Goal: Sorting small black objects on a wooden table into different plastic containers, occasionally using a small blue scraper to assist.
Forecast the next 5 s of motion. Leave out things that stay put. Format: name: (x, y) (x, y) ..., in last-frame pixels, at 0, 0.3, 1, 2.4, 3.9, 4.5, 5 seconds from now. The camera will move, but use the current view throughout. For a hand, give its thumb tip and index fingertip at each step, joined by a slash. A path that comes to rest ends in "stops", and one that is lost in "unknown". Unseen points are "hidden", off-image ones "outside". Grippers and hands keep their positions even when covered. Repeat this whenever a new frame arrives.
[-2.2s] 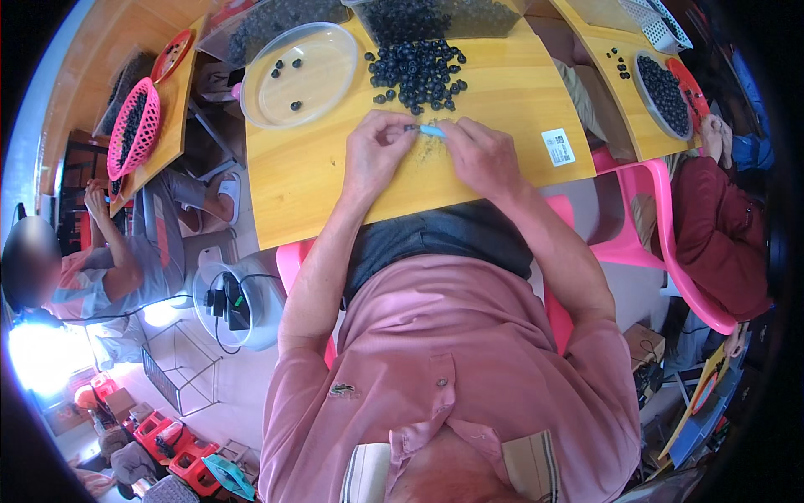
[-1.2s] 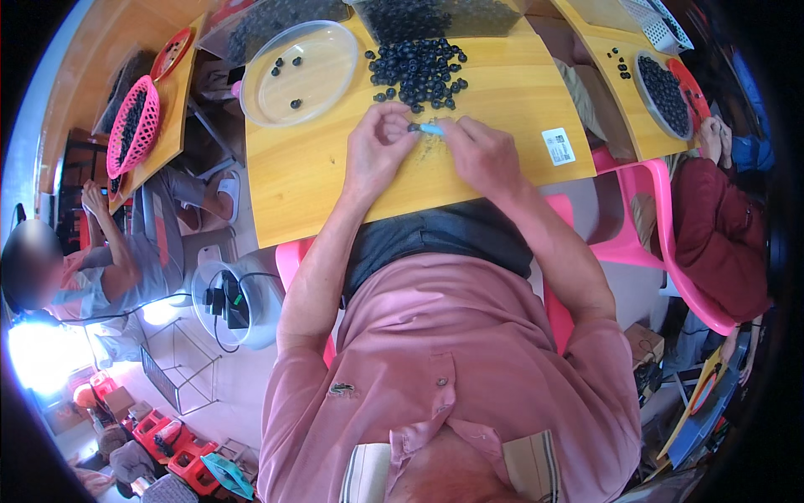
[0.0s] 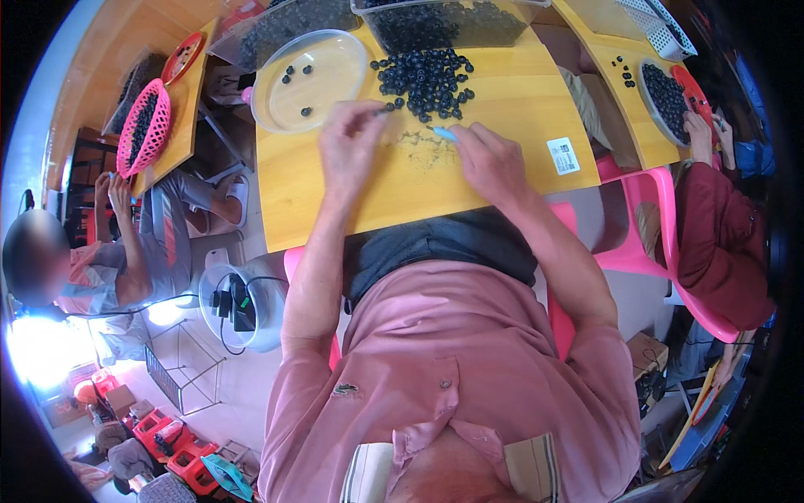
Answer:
small black plastic cap: (381, 112) (356, 100) (302, 78) stops
small black plastic cap: hidden hidden (383, 117) (416, 140) (341, 104) (289, 84) (289, 84)
small black plastic cap: hidden hidden hidden hidden hidden (398, 100) (400, 124)
left hand: (380, 119)/(376, 107) (336, 94)/(334, 74) (388, 120)/(387, 109) (421, 147)/(414, 128) (352, 110)/(347, 100) (401, 104)/(394, 96) (403, 129)/(396, 118)

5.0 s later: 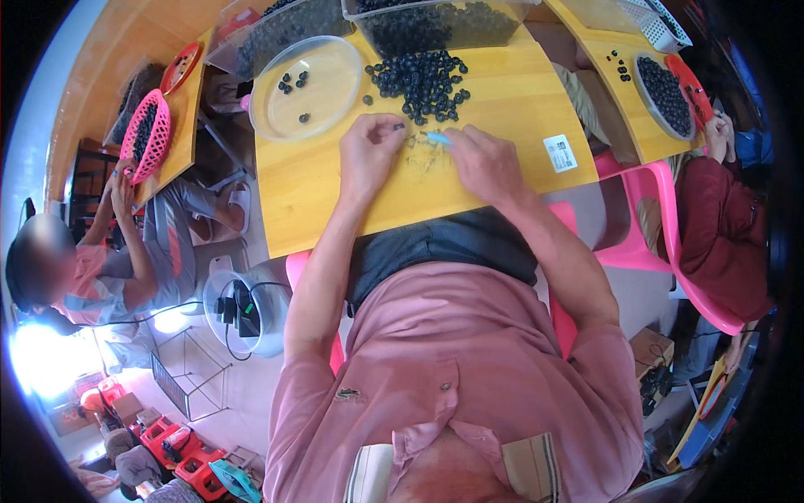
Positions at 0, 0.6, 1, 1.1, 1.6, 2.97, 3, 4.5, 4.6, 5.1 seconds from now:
small black plastic cap: (398, 127) (416, 140) (417, 141) (416, 141) (418, 142) (288, 96) stops
small black plastic cap: hidden (398, 109) (398, 109) (398, 109) (398, 109) (401, 114) (400, 114) (414, 143) stops
left hand: (401, 132)/(394, 121) (419, 148)/(412, 129) (420, 149)/(411, 129) (419, 149)/(411, 128) (422, 148)/(410, 127) (397, 122)/(402, 109) (398, 121)/(403, 107) (417, 149)/(409, 134) stops

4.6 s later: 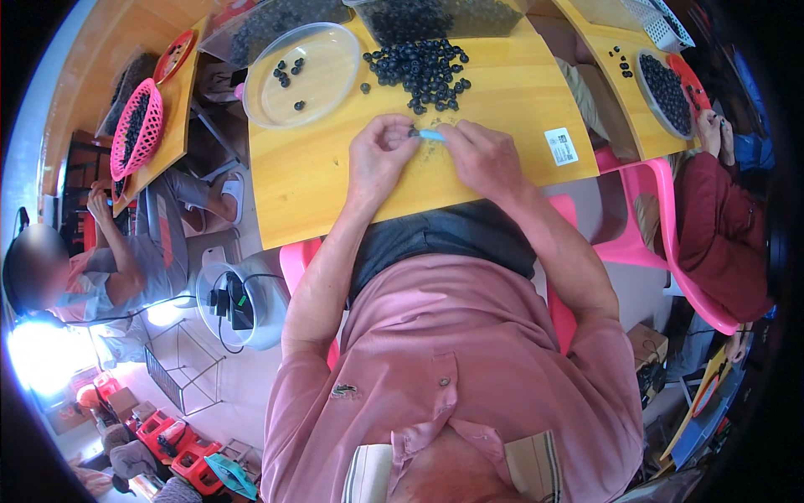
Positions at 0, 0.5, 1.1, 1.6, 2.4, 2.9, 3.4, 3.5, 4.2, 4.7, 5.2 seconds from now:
small black plastic cap: (413, 132) (412, 132) (413, 133) (411, 132) (405, 130) (411, 132) (412, 132) (410, 132) (303, 64) stops
small black plastic cap: (364, 88) (364, 88) (364, 88) (364, 88) (364, 88) (364, 88) (364, 88) (364, 88) (364, 88) (376, 107) (378, 110)
left hand: (417, 138)/(409, 123) (417, 139)/(407, 123) (415, 139)/(402, 126) (414, 138)/(411, 124) (405, 135)/(405, 120) (411, 138)/(406, 121) (412, 139)/(406, 122) (409, 138)/(405, 122) (355, 92)/(359, 74) (379, 120)/(377, 106) (384, 115)/(377, 105)

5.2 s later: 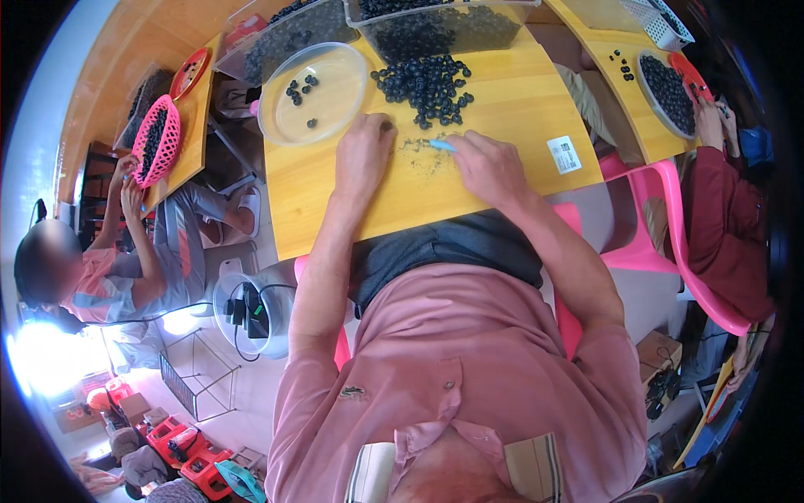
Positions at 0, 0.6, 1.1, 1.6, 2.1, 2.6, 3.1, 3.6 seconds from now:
small black plastic cap: (386, 126) (409, 143) (417, 147) (420, 149) (418, 149) (417, 148) (409, 146) (407, 145)
left hand: (392, 130)/(385, 121) (413, 150)/(407, 144) (420, 154)/(413, 138) (423, 155)/(415, 137) (422, 156)/(409, 134) (420, 156)/(417, 142) (417, 151)/(408, 140) (407, 150)/(408, 137)

